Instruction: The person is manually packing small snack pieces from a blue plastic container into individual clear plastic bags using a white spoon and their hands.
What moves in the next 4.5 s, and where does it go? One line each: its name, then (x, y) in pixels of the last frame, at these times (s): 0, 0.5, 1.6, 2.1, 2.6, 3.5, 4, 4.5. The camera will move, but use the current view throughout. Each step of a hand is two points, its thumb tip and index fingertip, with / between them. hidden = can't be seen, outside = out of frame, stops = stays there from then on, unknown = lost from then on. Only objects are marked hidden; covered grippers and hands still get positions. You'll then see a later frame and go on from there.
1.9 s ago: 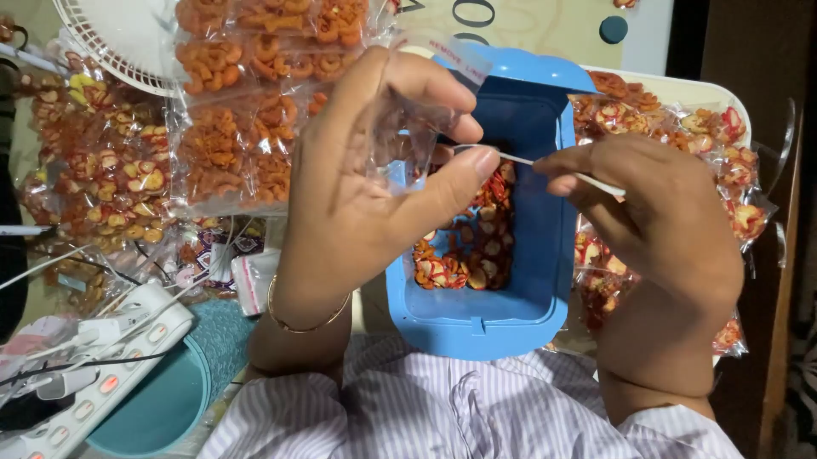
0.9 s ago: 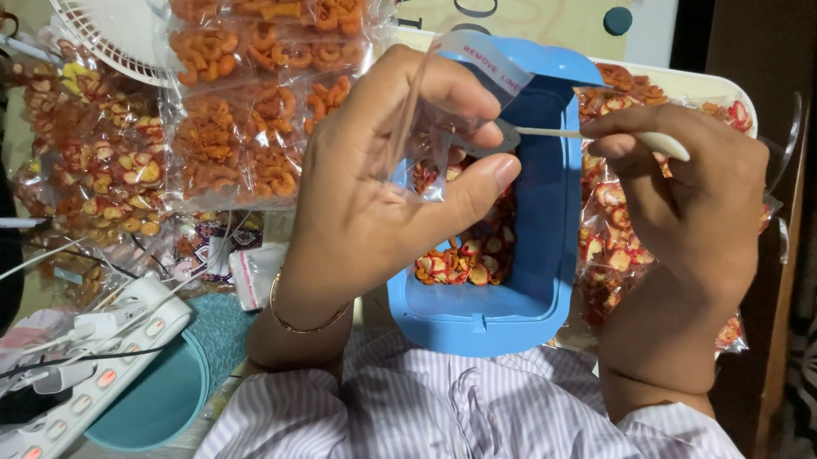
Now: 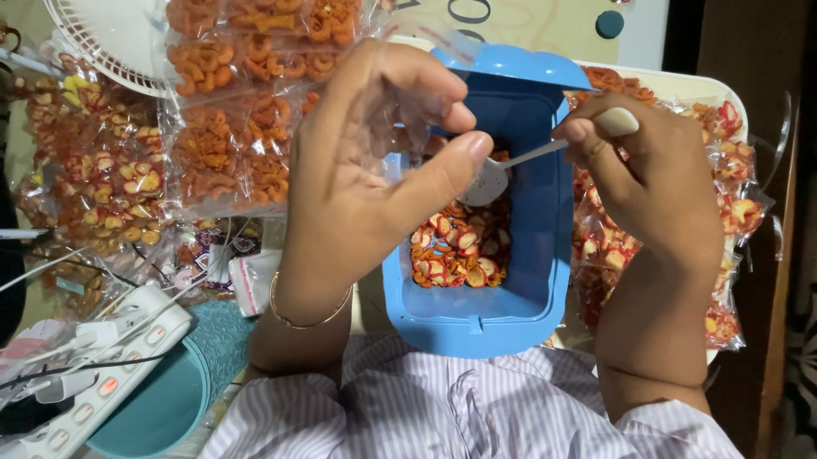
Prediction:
white plastic spoon: (526, 157) (516, 163) (688, 124) (656, 139) (621, 155) (513, 221) (529, 211) (498, 202)
small clear plastic bag: (402, 112) (383, 93) (470, 214) (481, 218) (364, 289) (332, 261) (331, 258) (337, 254)
yellowish oval snack piece: hidden hidden (563, 122) (470, 247) (368, 303) (337, 274) (332, 272) (336, 267)
left hand: (481, 139)/(453, 101) (469, 122)/(440, 82) (499, 267)/(483, 228) (513, 273)/(505, 231) (387, 322)/(386, 268) (359, 282)/(383, 236) (358, 276)/(370, 251) (365, 269)/(381, 237)
right hand: (569, 123)/(566, 138) (552, 134)/(546, 145) outside/(792, 202) unknown

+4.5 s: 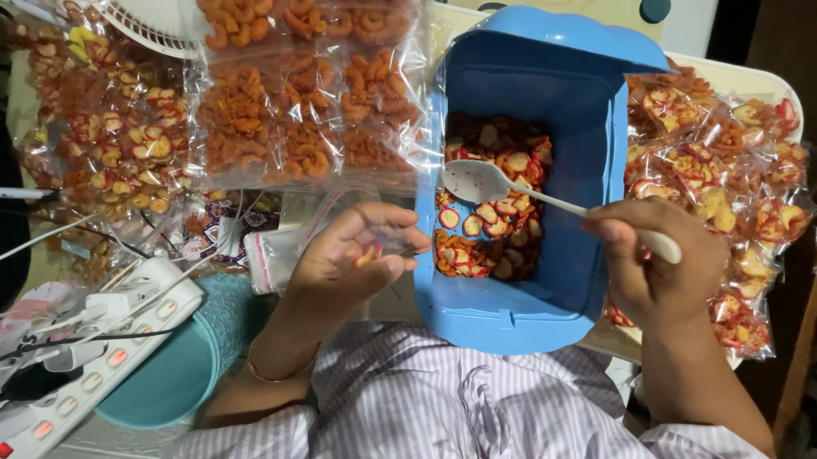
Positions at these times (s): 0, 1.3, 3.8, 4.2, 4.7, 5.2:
white plastic spoon: (541, 196) (532, 205) (723, 171) (603, 240) (581, 216) (568, 223)
small clear plastic bag: (368, 242) (364, 244) (447, 242) (419, 260) stops
left hand: (399, 261)/(414, 226) (402, 258)/(410, 210) (457, 264)/(488, 248) (455, 301)/(463, 241) (458, 293)/(463, 242) (463, 292)/(465, 241)
right hand: (610, 223)/(599, 217) (608, 189)/(601, 197) outside (712, 305)/(696, 269) (642, 272)/(638, 254) (610, 290)/(606, 274)

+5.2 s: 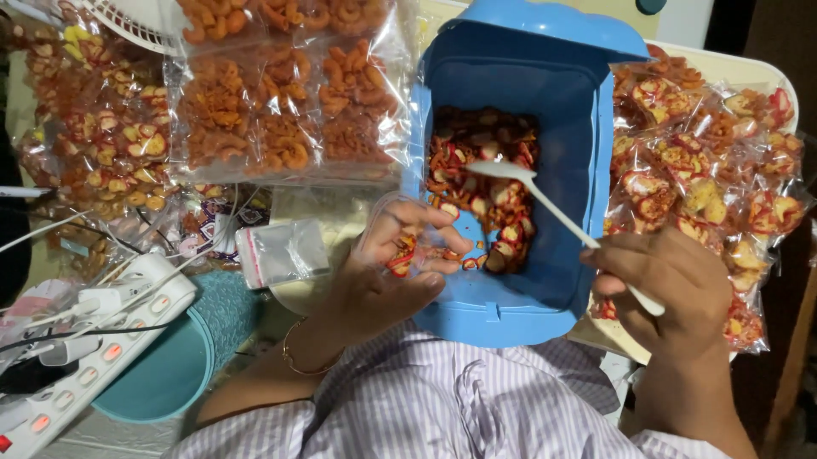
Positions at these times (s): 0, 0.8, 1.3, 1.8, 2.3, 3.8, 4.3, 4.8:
white plastic spoon: (551, 209) (554, 222) (554, 253) (584, 203) (554, 245) (581, 198) (574, 203) (546, 200)
right hand: (593, 275)/(590, 259) (600, 297)/(592, 277) (608, 335)/(592, 312) (618, 292)/(611, 271) (580, 330)/(575, 309) (667, 214)/(645, 225) (632, 234)/(614, 244) (603, 235)/(591, 248)

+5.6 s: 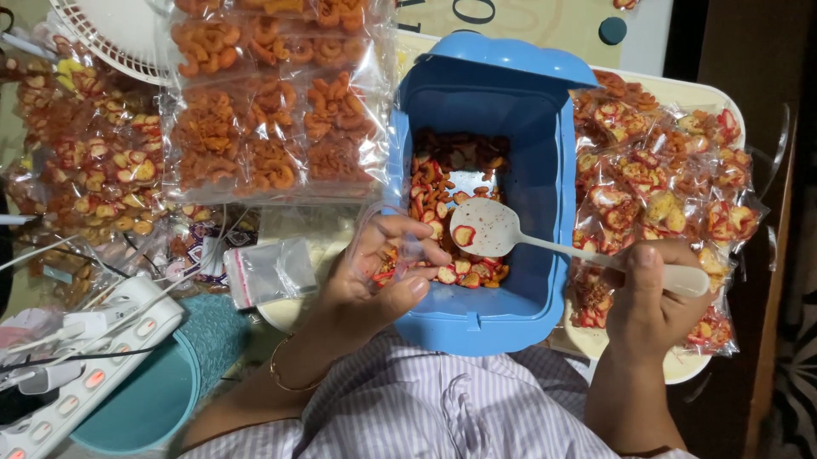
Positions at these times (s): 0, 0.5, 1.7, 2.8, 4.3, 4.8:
white plastic spoon: (551, 246) (706, 227) (512, 280) (539, 224) (535, 191) (518, 195)
small clear plastic bag: (387, 255) (468, 244) (388, 269) (374, 266) stops
red-edged round snack piece: (463, 236) (592, 184) (382, 285) (370, 279) stops
left hand: (421, 284)/(427, 238) (492, 286)/(497, 235) (426, 290)/(424, 248) (410, 283)/(413, 246) stops
right hand: (646, 253)/(634, 260) outside (584, 297)/(578, 281) (629, 266)/(628, 240) (558, 268)/(560, 250) (530, 241)/(545, 245)

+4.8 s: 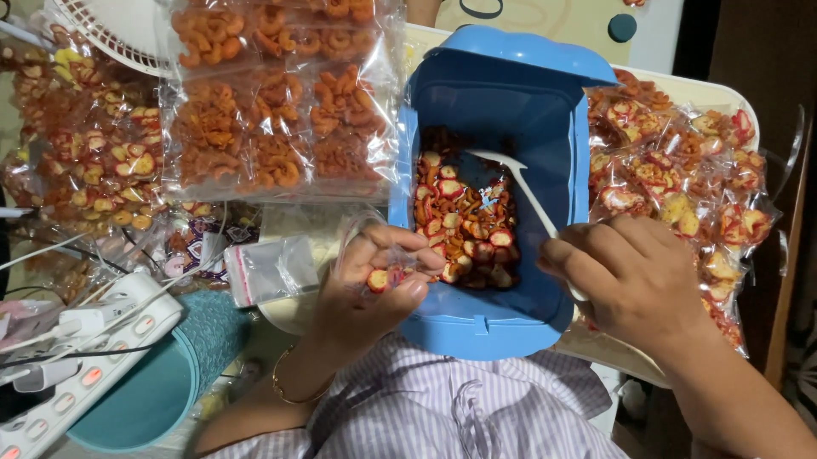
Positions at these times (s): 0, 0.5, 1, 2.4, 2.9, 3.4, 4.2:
white plastic spoon: (531, 198) (533, 202) (543, 183) hidden hidden (630, 208) (573, 199)
small clear plastic bag: (382, 268) (381, 267) (383, 268) (461, 240) (468, 234) (394, 271) (380, 266)
left hand: (420, 283)/(424, 249) (421, 282)/(422, 251) (423, 284)/(426, 252) (496, 278)/(496, 234) (494, 282)/(497, 235) (433, 307)/(439, 268) (417, 297)/(423, 259)
right hand: (542, 246)/(558, 251) (546, 252)/(570, 267) (613, 180)/(596, 205) unknown

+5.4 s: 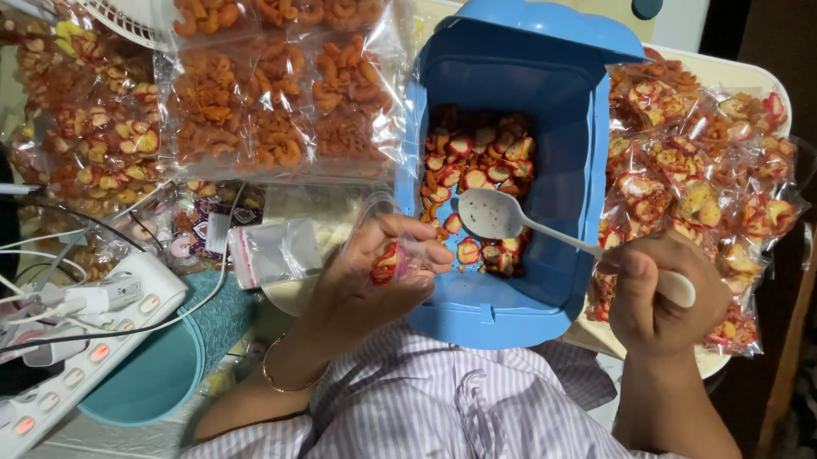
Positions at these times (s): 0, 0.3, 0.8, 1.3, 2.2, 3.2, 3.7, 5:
white plastic spoon: (553, 233) (532, 233) (556, 227) (542, 242) (682, 212) (671, 211) (666, 210) (594, 225)
small clear plastic bag: (388, 252) (387, 252) (386, 250) (386, 251) (432, 245) (477, 214) (474, 221) (440, 231)
red-edged round snack piece: hidden hidden hidden hidden (550, 218) (470, 228) hidden hidden
left hand: (427, 280)/(432, 241) (428, 277)/(432, 240) (426, 277)/(431, 239) (426, 276)/(432, 238) (469, 282)/(470, 235) (490, 259)/(507, 198) (476, 255)/(506, 197) (435, 262)/(450, 212)
right hand: (640, 249)/(611, 260) (619, 227)/(598, 238) (659, 216)/(636, 225) (620, 240)/(594, 245) outside unknown

